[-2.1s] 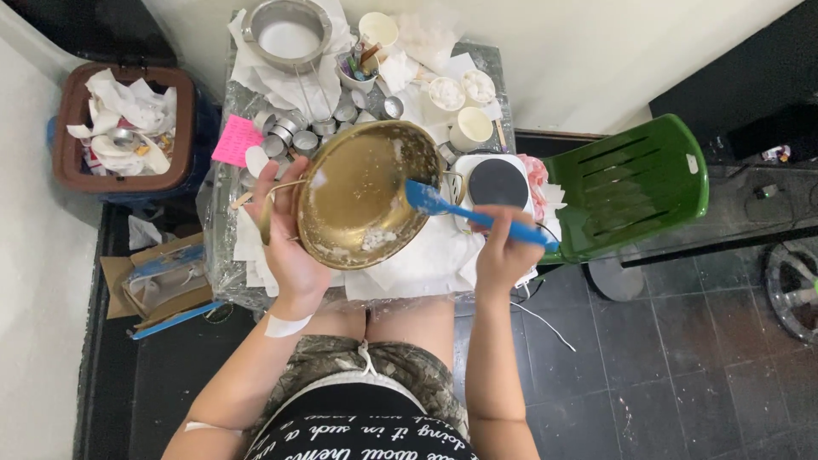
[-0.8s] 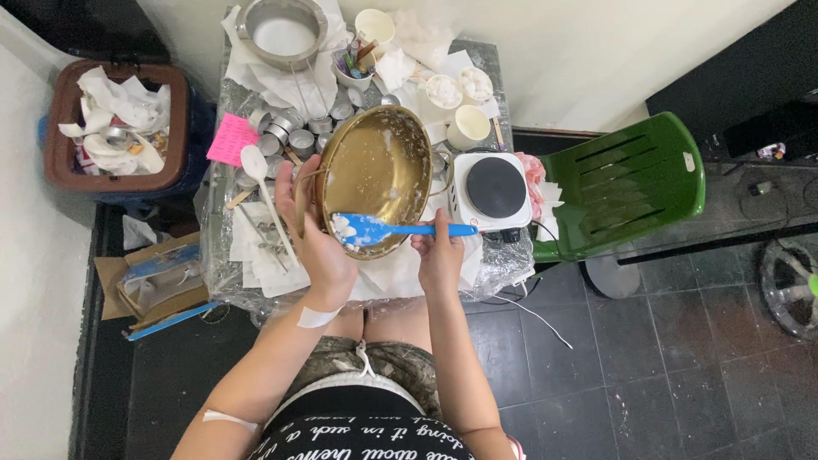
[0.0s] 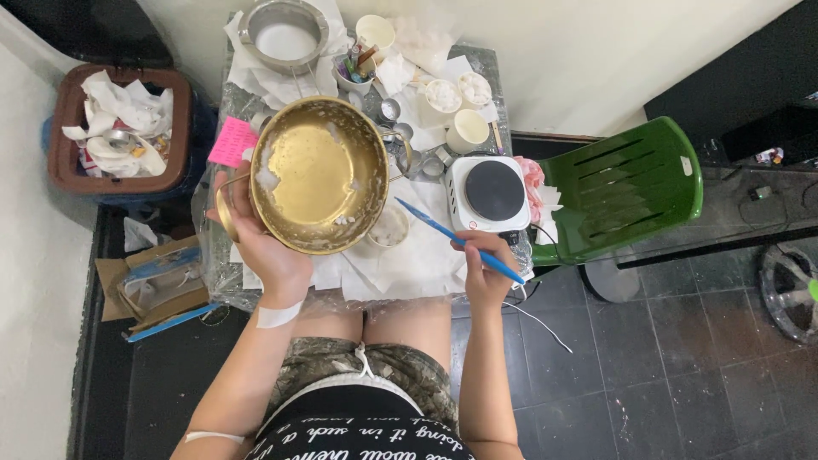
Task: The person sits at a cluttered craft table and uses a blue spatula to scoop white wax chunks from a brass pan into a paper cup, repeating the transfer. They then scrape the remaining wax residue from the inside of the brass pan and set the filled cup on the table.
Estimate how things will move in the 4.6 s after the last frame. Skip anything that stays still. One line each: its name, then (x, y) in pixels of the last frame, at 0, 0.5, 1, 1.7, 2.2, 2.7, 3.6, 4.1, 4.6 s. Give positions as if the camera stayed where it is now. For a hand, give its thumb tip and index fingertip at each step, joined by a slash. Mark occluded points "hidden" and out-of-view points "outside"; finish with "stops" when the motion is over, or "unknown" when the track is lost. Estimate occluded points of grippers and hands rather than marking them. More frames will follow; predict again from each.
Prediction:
brass pan: (318, 174) (369, 180) (381, 169) (375, 172) (392, 183) (390, 169) (299, 159) (349, 165) (387, 168)
blue spatula: (458, 239) (468, 208) (408, 238) (448, 223) (446, 216) (415, 230) (455, 243) (480, 234) (438, 228)
left hand: (218, 202)/(226, 170) (254, 202)/(275, 161) (265, 185)/(293, 143) (257, 197)/(286, 150) (297, 212)/(326, 160) (316, 196)/(331, 154) (201, 200)/(211, 161) (253, 186)/(240, 145) (259, 194)/(282, 130)
right hand: (470, 242)/(471, 242) (498, 202)/(494, 204) (429, 257)/(431, 255) (473, 228)/(467, 229) (484, 198)/(468, 209) (452, 222)/(437, 229) (482, 243)/(474, 243) (512, 243)/(504, 242) (443, 238)/(445, 233)

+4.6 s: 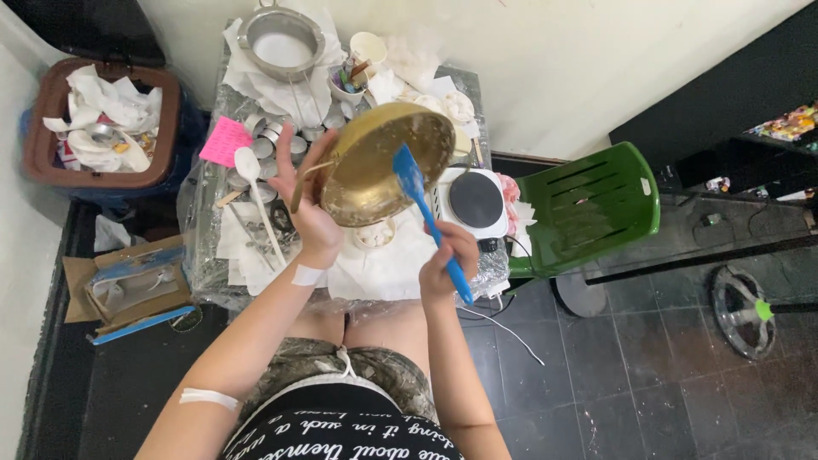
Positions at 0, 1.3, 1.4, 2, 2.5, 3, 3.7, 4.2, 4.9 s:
brass pan: (386, 164) (401, 181) (407, 186) (411, 188) (417, 201) (413, 197) (281, 184) (146, 165) (136, 184)
blue spatula: (431, 224) (435, 238) (444, 234) (438, 245) (439, 262) (440, 257) (349, 218) (233, 183) (216, 202)
left hand: (264, 180)/(287, 123) (303, 203)/(335, 140) (299, 207)/(335, 143) (302, 222)/(316, 150) (311, 226)/(327, 151) (297, 217)/(323, 152) (170, 218)/(208, 177) (25, 250)/(64, 192) (15, 247)/(63, 201)
right hand: (436, 232)/(437, 228) (445, 236)/(441, 235) (441, 237)/(436, 234) (447, 238)/(440, 238) (437, 244)/(429, 245) (440, 243)/(433, 247) (367, 230)/(386, 201) (349, 205)/(350, 194) (347, 202)/(354, 197)

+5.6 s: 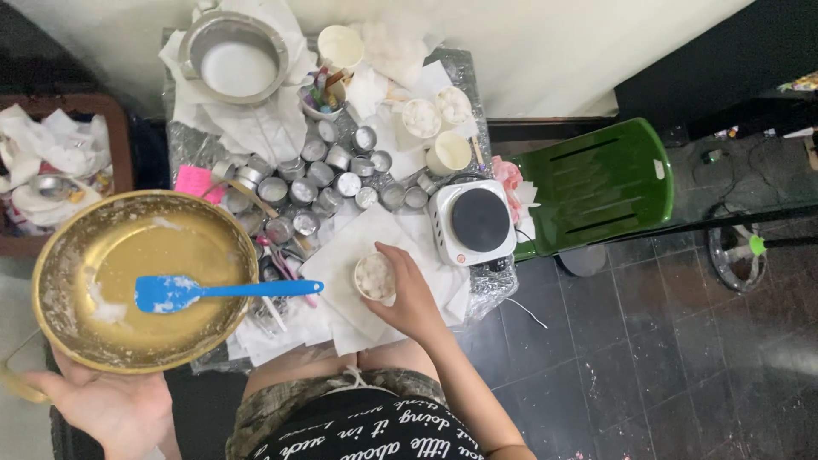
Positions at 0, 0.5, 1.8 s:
brass pan: (146, 280) (306, 278) (374, 280)
blue spatula: (226, 290) (357, 311) (404, 307)
paper cup of wax chunks: (376, 277) (517, 148) (446, 73)
left hand: (27, 383)/(59, 308) (202, 311)/(240, 284) (319, 299)/(312, 281)
right hand: (365, 300)/(381, 243) (503, 162)/(545, 108) (466, 130)/(492, 92)

